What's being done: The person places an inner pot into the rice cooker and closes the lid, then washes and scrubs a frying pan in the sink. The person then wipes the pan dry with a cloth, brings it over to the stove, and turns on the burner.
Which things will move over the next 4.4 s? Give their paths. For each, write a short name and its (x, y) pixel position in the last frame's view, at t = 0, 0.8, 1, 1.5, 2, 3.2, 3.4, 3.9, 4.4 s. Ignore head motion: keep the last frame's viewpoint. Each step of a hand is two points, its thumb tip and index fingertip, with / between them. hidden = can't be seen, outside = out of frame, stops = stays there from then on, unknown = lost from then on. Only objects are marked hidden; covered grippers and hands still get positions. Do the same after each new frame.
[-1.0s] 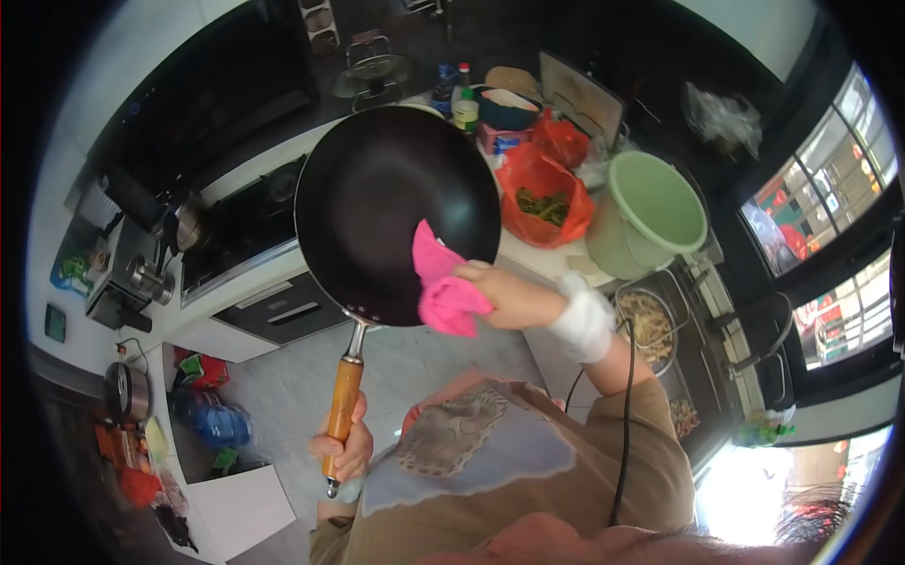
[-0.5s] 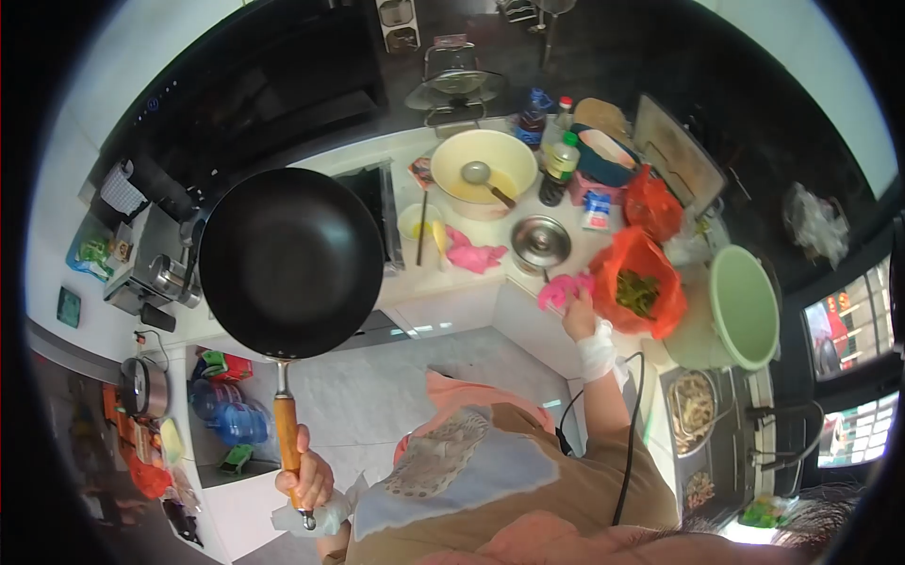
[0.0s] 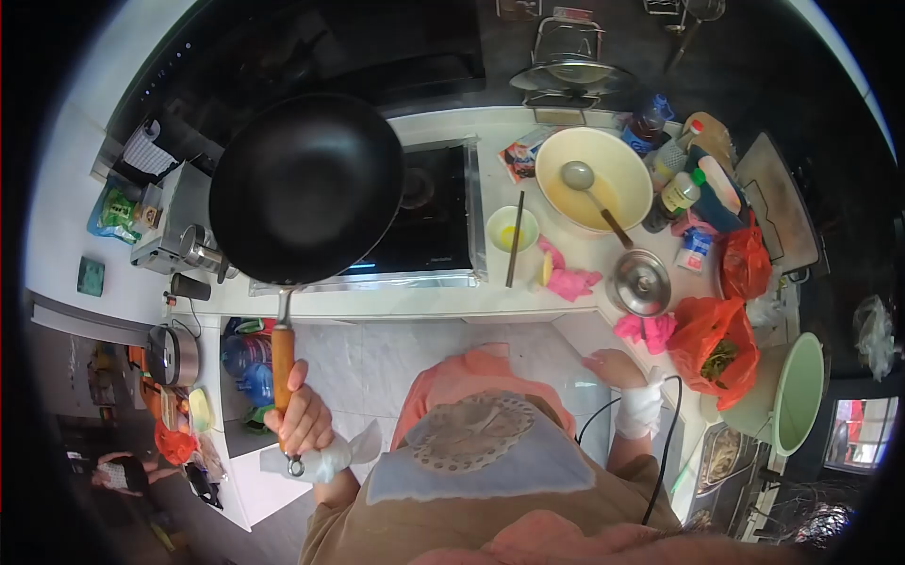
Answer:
black frying pan with wooden handle: (305, 191) (276, 140) (262, 139) (272, 127) (309, 122) (363, 137) (348, 141) (333, 143) (327, 143)
black stove knob: hidden (322, 242) (320, 243) (326, 234) (332, 231) (338, 234) (338, 234) (338, 233) (328, 223)
left hand: (275, 414)/(290, 385) (200, 254)/(218, 244) (193, 253)/(210, 244) (199, 242)/(217, 230) (222, 227)/(241, 218) (286, 181)/(297, 184) (278, 196)/(291, 197) (271, 211)/(282, 210) (282, 206)/(294, 205)
right hand: (583, 367)/(590, 359) (336, 257)/(350, 243) (337, 248)/(349, 245) (346, 256)/(347, 248) (351, 260)/(347, 253) (351, 257)/(350, 246) (350, 258)/(351, 247) (349, 257)/(349, 249) (390, 235)/(405, 240)

